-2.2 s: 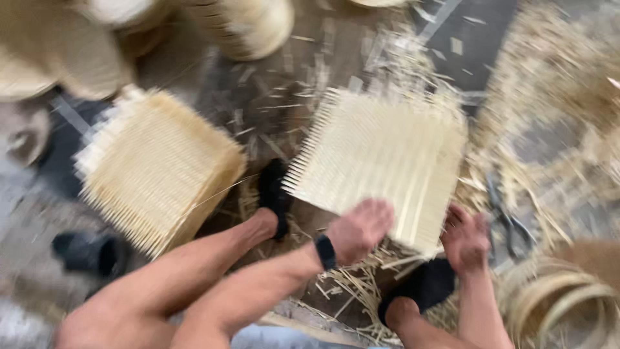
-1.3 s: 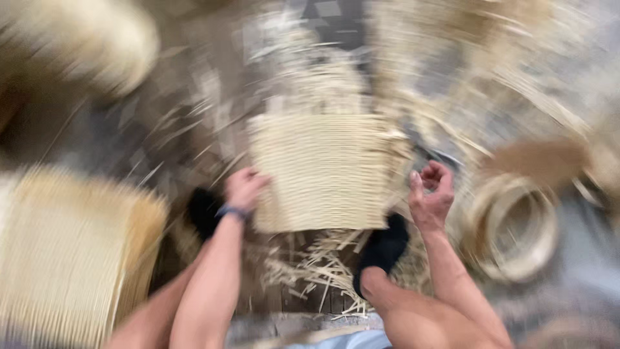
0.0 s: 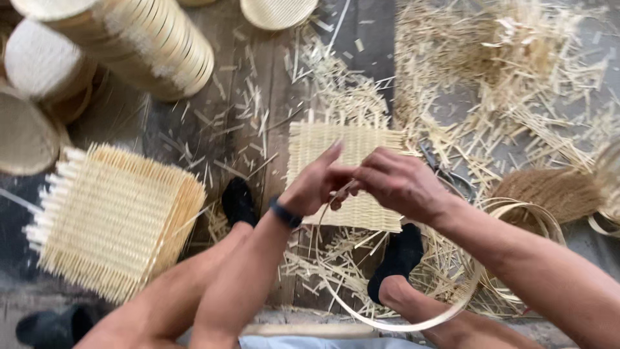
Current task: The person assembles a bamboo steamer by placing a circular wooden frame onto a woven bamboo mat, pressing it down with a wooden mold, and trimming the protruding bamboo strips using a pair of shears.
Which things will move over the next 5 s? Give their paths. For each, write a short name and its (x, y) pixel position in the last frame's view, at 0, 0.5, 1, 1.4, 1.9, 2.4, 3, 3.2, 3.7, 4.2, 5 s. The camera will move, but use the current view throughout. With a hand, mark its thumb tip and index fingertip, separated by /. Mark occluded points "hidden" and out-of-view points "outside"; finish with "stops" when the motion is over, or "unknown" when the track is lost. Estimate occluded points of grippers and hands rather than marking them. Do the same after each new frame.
woven bamboo mat: (347, 174) (347, 174) (347, 174) (347, 174) (347, 174) (347, 174) (347, 174) (347, 174) (346, 164) (350, 161) (338, 173)
bamboo hoop: (397, 247) (351, 162) (351, 182) (345, 161) (345, 173) (344, 177) (344, 174) (344, 173) (346, 166) (346, 162) (339, 167)
left hand: (336, 142)/(355, 183) (273, 137)/(292, 137) (307, 130)/(303, 145) (281, 124)/(285, 140) (299, 175)/(296, 169) (295, 176)/(292, 173) (298, 178)/(292, 174) (297, 177)/(292, 173) (334, 143)/(323, 132) (339, 127)/(339, 127) (337, 132)/(328, 140)
right hand: (358, 182)/(361, 174) (400, 114)/(391, 126) (396, 138)/(383, 154) (414, 142)/(411, 167) (391, 174)/(394, 167) (390, 172)/(393, 170) (390, 171)/(395, 170) (390, 172)/(394, 170) (328, 221)/(332, 171) (331, 201)/(334, 175) (366, 138)/(363, 155)

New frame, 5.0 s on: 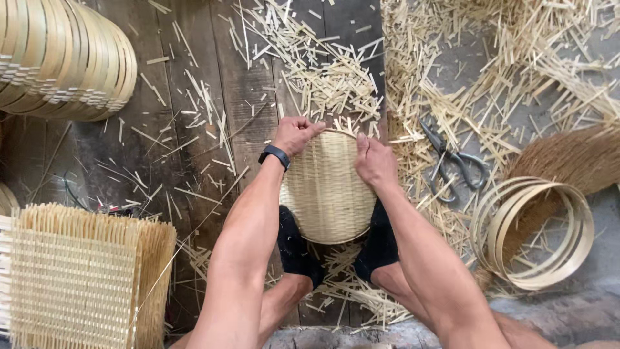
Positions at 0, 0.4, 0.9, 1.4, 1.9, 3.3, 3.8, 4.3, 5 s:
woven bamboo mat: (329, 186) (326, 189) (328, 194) (339, 192) (376, 234) (376, 234) (379, 248) (379, 249) (379, 254)
bamboo hoop: (329, 186) (326, 189) (335, 191) (339, 190) (370, 226) (370, 226) (373, 240) (372, 240) (371, 245)
round wooden mold: hidden hidden hidden hidden (360, 174) (339, 193) (354, 208) (351, 211) (346, 215)
metal shears: (449, 160) (449, 160) (449, 160) (455, 162) (460, 163) (391, 194) (408, 181) (403, 179) (401, 181)
left hand: (323, 124)/(314, 135) (310, 120)/(306, 117) (279, 174)/(278, 176) (292, 169)/(291, 163) (355, 215)/(362, 217) (364, 212)/(317, 171) (361, 239)/(357, 179) (349, 243)/(364, 185) (351, 250)/(377, 200)
right hand: (362, 135)/(360, 153) (343, 124)/(351, 118) (277, 154)/(300, 148) (385, 146)/(396, 131) (469, 191)/(480, 181) (384, 220)/(393, 227) (419, 195)/(434, 189) (415, 191)/(432, 178) (412, 185)/(428, 188)

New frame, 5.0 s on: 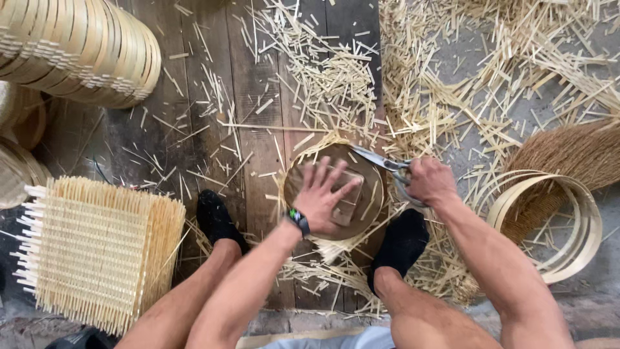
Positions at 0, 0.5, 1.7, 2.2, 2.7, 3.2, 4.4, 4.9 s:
metal shears: (397, 170) (402, 171) (387, 164) (391, 167) (387, 163) (386, 162) (388, 166) (394, 158)
left hand: (341, 228)/(362, 176) (350, 220)/(331, 158) (353, 215)/(328, 156) (331, 228)/(348, 167) (359, 200)/(312, 157) (343, 227)/(348, 168) (336, 229)/(349, 184) (327, 234)/(354, 198)
right hand: (405, 171)/(421, 174) (415, 174)/(427, 169) (411, 162)/(416, 167) (407, 168)/(417, 168) (405, 170)/(415, 161) (390, 170)/(411, 159) (406, 170)/(417, 172) (403, 169)/(418, 173)

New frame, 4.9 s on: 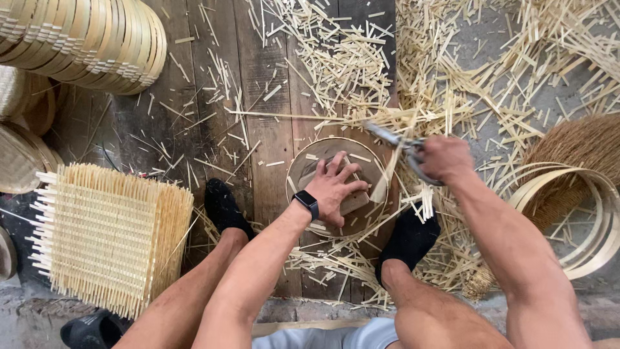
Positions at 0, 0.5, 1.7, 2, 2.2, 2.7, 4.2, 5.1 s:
woven bamboo mat: (337, 187) (337, 187) (338, 185) (347, 185) (348, 184) (347, 188) (347, 157) (372, 162)
bamboo hoop: (337, 187) (337, 187) (338, 185) (347, 185) (348, 184) (347, 188) (347, 157) (372, 162)
round wooden mold: (337, 187) (336, 187) (335, 187) (342, 189) (343, 187) (344, 186) (350, 148) (371, 177)
metal shears: (407, 147) (399, 166) (484, 127) (493, 130) stops
left hand: (336, 224)/(364, 188) (346, 217)/(363, 186) (335, 149)/(317, 126) (345, 136)/(341, 136) (351, 134)/(346, 134) (301, 168)/(296, 173) (318, 178)/(313, 180) (365, 160)/(364, 142)
right hand: (416, 159)/(431, 162) (417, 176)/(426, 171) (466, 149)/(502, 139) (396, 168)/(401, 161) (388, 164)/(390, 166) (391, 180)/(398, 177) (397, 166)/(417, 161) (384, 153)/(389, 125)

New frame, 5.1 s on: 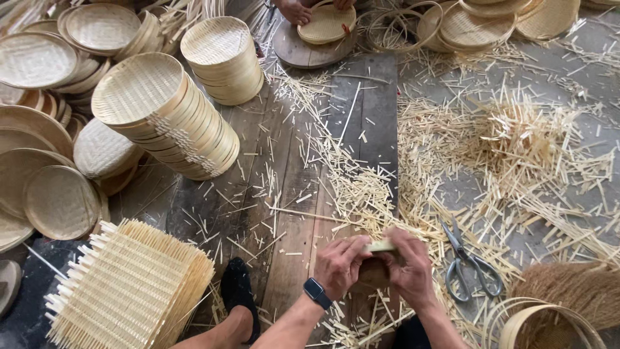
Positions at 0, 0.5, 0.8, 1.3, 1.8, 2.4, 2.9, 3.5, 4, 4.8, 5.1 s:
woven bamboo mat: (373, 254) (365, 237) (365, 235) (347, 250) (316, 265) (295, 110) stops
bamboo hoop: (373, 254) (365, 237) (365, 235) (347, 250) (316, 265) (295, 110) stops
round wooden mold: (372, 269) (375, 245) (376, 247) (379, 263) (425, 273) (379, 264) (345, 250) stops
woven bamboo mat: (121, 289) (121, 289) (121, 289) (121, 289) (121, 289) (121, 289) (121, 289) (121, 287) (110, 279) (155, 281) (107, 257)
left hand: (369, 249)/(369, 236) (353, 240)/(350, 219) (351, 232)/(352, 217) (327, 228)/(333, 229) (286, 289)/(290, 291) (344, 254)/(355, 264) (225, 262)/(201, 234) (174, 302)/(152, 283) (143, 276)/(142, 273) (203, 291)/(174, 270) (123, 250)/(122, 254)
right hand: (381, 254)/(385, 233) (359, 264)/(401, 242) (359, 264)/(397, 243) (378, 273)/(395, 251) (433, 287)/(443, 265) (416, 272)/(399, 263) (396, 283)/(396, 281) (384, 293)/(388, 294) (385, 296)/(388, 294) (387, 302)/(391, 298) (389, 302)/(392, 300)

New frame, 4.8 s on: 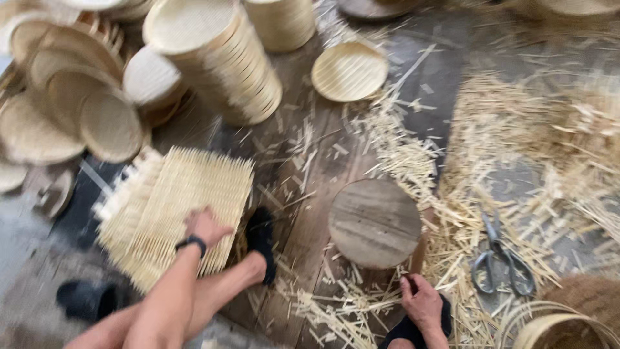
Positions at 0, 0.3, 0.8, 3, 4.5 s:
woven bamboo mat: (192, 211) (156, 178) (385, 225) (380, 235) (380, 235)
left hand: (231, 230)/(207, 206) (169, 175)/(167, 179) (350, 260)/(373, 256) (351, 198)/(342, 187) (392, 215)/(385, 225)
right hand: (404, 279)/(408, 277) (405, 280)/(409, 279) (443, 247)/(429, 241) unknown

